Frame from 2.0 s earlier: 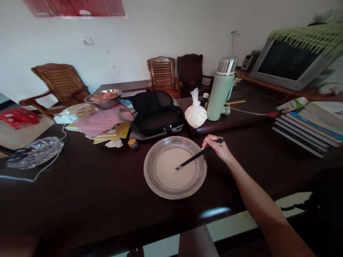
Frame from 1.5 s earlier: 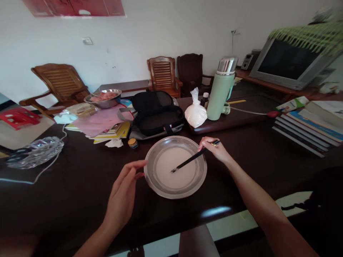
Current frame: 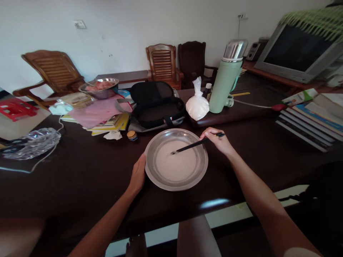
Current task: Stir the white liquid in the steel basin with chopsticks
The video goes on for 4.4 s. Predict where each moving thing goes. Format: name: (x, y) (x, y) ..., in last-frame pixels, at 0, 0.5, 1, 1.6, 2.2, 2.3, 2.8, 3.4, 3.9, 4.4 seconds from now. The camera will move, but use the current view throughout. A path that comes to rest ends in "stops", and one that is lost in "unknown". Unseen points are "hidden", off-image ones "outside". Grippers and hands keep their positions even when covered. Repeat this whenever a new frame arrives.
black chopsticks: (197, 143) (203, 148) (196, 145) (196, 149) (200, 149) (195, 147) (202, 146) (197, 145) (202, 148) (195, 148)

